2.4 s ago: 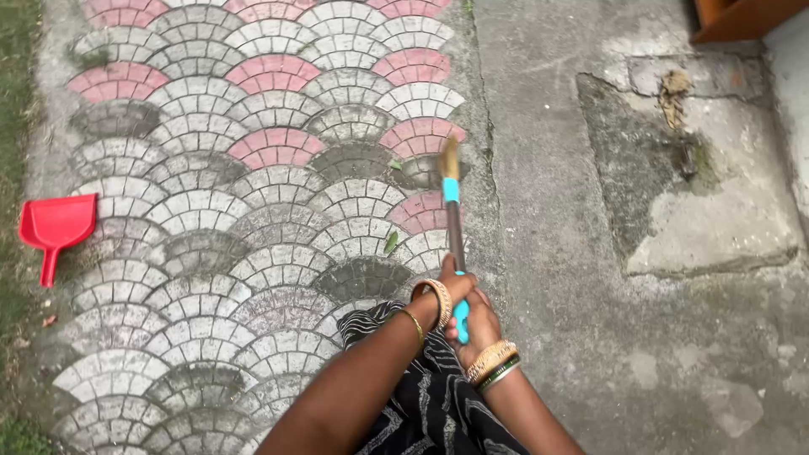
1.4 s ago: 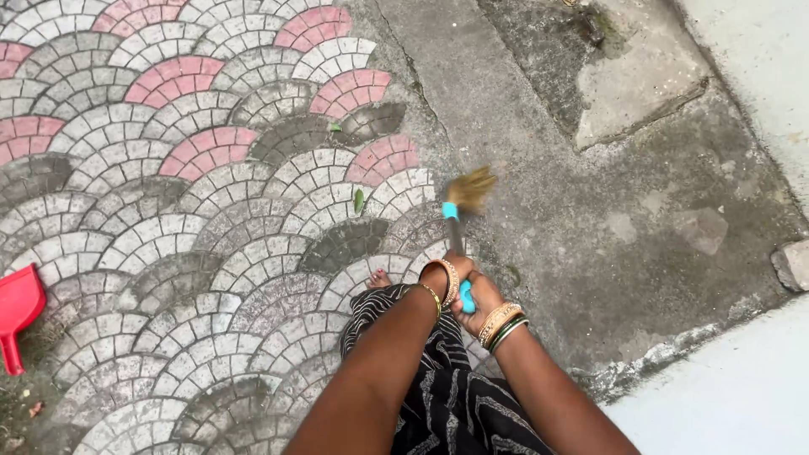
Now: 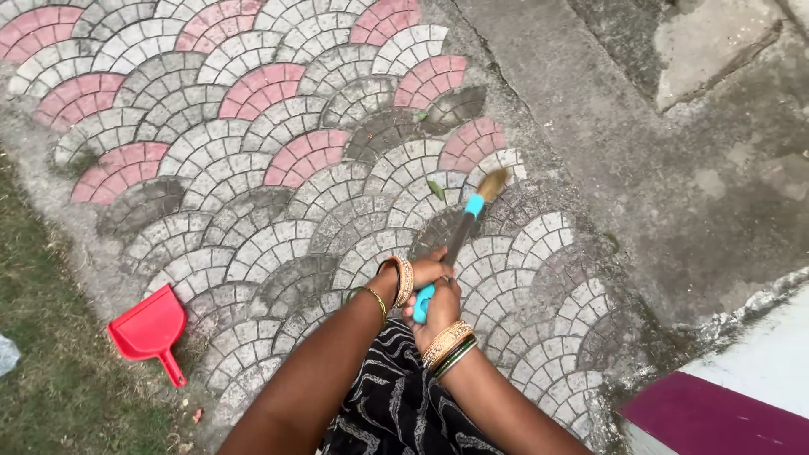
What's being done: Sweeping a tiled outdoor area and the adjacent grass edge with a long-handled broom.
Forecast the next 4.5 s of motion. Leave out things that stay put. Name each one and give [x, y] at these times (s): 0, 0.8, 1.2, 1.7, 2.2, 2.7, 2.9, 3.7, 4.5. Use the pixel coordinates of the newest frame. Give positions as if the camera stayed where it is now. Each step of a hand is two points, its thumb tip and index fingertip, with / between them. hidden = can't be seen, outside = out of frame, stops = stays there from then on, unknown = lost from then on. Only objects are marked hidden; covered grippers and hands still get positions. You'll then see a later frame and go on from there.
grass broom with turquoise and metal handle: [461, 234] [389, 161] [346, 142] [325, 172] [287, 124] [258, 86] [231, 40] [269, 35] [361, 100]
long green leaf: [436, 191] [436, 191] [436, 191] [436, 191] [363, 102] [367, 83] stops
left hand: [453, 272]/[445, 248] [379, 204]/[378, 188] [345, 173]/[354, 175] [324, 200]/[337, 199] [289, 167]/[304, 152] [259, 124]/[270, 128] [227, 79]/[248, 84] [273, 77]/[295, 82] [368, 151]/[368, 143]
right hand: [439, 273]/[428, 272] [354, 188]/[341, 187] [323, 164]/[306, 166] [291, 178]/[275, 177] [238, 144]/[222, 144] [216, 93]/[201, 89] [174, 38]/[160, 33] [218, 36]/[203, 34] [347, 137]/[339, 137]

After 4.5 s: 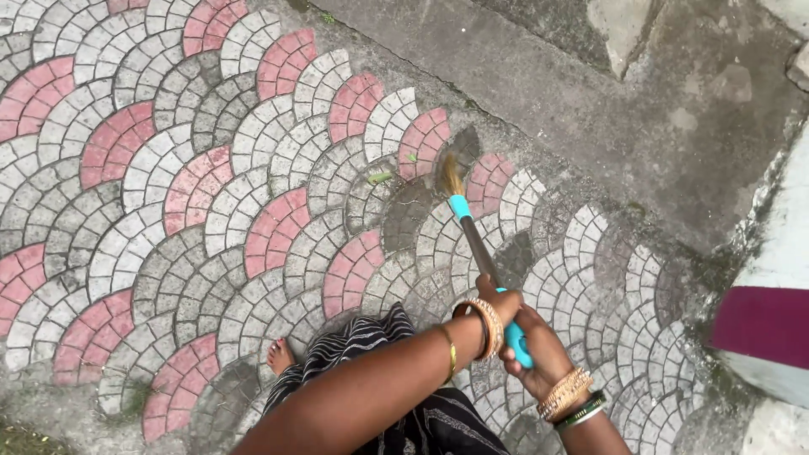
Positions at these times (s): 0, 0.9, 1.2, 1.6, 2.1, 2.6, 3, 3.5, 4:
grass broom with turquoise and metal handle: [479, 250] [454, 206] [412, 205] [469, 194] [459, 213] [453, 246] [355, 224] [335, 239] [375, 231]
left hand: [514, 295]/[485, 275] [486, 252]/[466, 240] [458, 261]/[444, 252] [513, 227]/[486, 215] [495, 240]/[493, 239] [483, 281]/[479, 287] [372, 255]/[372, 252] [353, 269]/[351, 266] [393, 263]/[396, 258]
right hand: [519, 308]/[499, 305] [481, 241]/[472, 251] [442, 234]/[432, 247] [513, 239]/[500, 244] [499, 246]/[489, 246] [467, 298]/[463, 294] [337, 267]/[331, 270] [308, 269]/[303, 274] [345, 263]/[339, 266]

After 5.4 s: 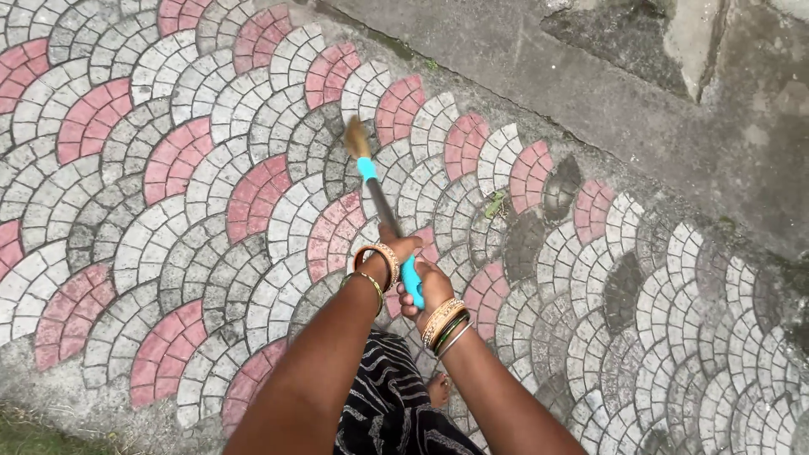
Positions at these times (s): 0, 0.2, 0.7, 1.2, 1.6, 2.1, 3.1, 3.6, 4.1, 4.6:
grass broom with turquoise and metal handle: [382, 207] [395, 248] [412, 221] [434, 175] [449, 107] [411, 120] [408, 21] outside outside outside
left hand: [419, 240]/[394, 231] [424, 288]/[396, 269] [419, 255]/[409, 237] [449, 209]/[437, 211] [449, 145]/[438, 144] [403, 158]/[401, 153] [385, 32]/[390, 42] outside outside outside
right hand: [423, 263]/[413, 265] [425, 297]/[415, 300] [416, 255]/[399, 264] [445, 203]/[430, 207] [443, 133]/[421, 137] [394, 147]/[380, 144] [382, 25]/[363, 22] outside outside outside

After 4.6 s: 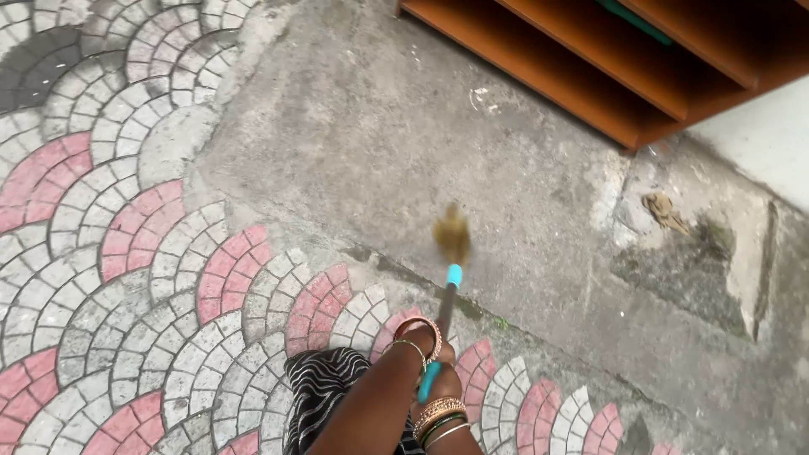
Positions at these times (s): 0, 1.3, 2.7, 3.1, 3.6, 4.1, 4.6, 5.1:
grass broom with turquoise and metal handle: [447, 303] [451, 121] [519, 143] [568, 105] [585, 222] [589, 176] [566, 231] [515, 230]
left hand: [451, 342]/[442, 317] [441, 165]/[430, 142] [502, 184]/[495, 163] [539, 146]/[533, 119] [538, 243]/[544, 237] [566, 210]/[557, 188] [521, 236]/[536, 225] [470, 263]/[484, 237]
right hand: [426, 296]/[413, 303] [440, 173]/[436, 182] [499, 174]/[486, 168] [542, 140]/[528, 131] [578, 176]/[561, 170] [576, 205]/[561, 203] [509, 234]/[502, 217] [478, 263]/[457, 247]

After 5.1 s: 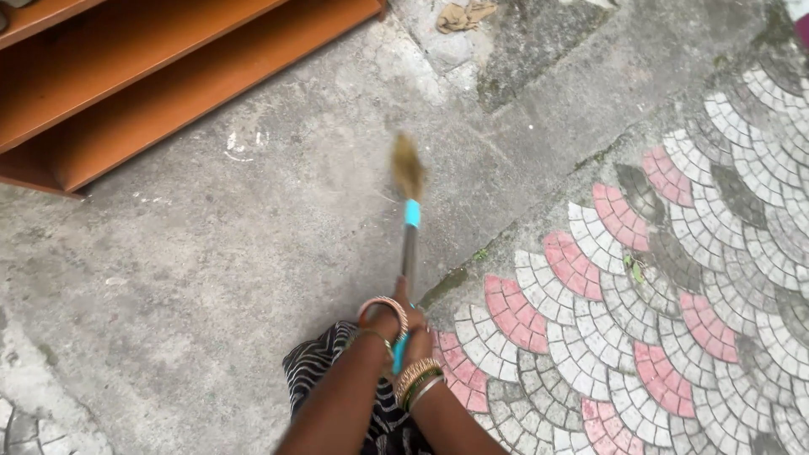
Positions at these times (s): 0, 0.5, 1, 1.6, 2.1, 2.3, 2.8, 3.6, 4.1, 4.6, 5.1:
grass broom with turquoise and metal handle: [410, 249] [453, 218] [542, 267] [530, 173] [578, 253] [565, 223] [624, 299] [608, 358] [479, 348] [636, 374] [660, 297]
left hand: [419, 321]/[399, 276] [445, 285]/[427, 237] [538, 331]/[517, 289] [542, 217]/[519, 192] [567, 324]/[546, 281] [586, 272]/[554, 247] [615, 343]/[590, 308] [614, 414]/[588, 375] [509, 385]/[477, 359] [628, 445]/[596, 387] [673, 345]/[636, 310]
right hand: [424, 317]/[398, 331] [442, 281]/[425, 276] [545, 328]/[523, 335] [542, 227]/[532, 237] [560, 326]/[535, 323] [579, 275]/[554, 288] [628, 345]/[600, 336] [612, 416]/[582, 412] [521, 400]/[511, 416] [621, 447]/[588, 441] [676, 350]/[664, 360]

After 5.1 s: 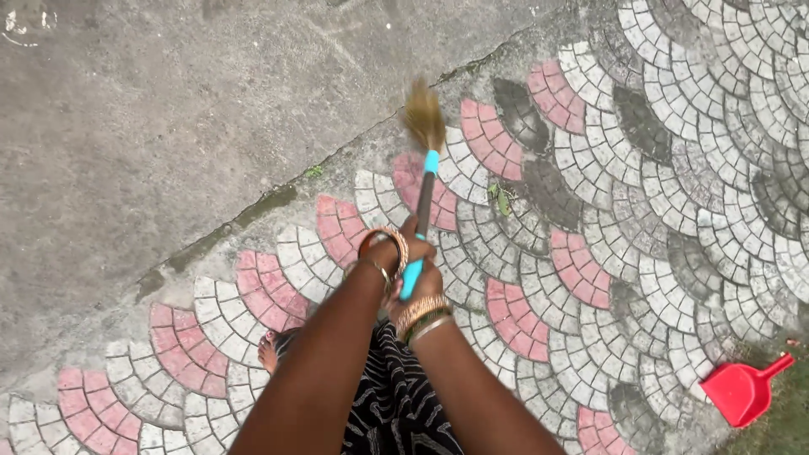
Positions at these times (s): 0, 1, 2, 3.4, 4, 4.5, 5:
grass broom with turquoise and metal handle: [425, 198] [441, 291] [505, 361] [333, 447] outside [223, 309] [225, 379]
left hand: [431, 255]/[417, 219] [434, 356]/[425, 301] [515, 405]/[500, 373] [360, 444]/[354, 424] outside [267, 293]/[270, 294] [275, 325]/[265, 354]
right hand: [429, 258]/[407, 268] [431, 350]/[402, 356] [518, 420]/[491, 443] outside outside [245, 373]/[256, 386] [256, 351]/[301, 346]

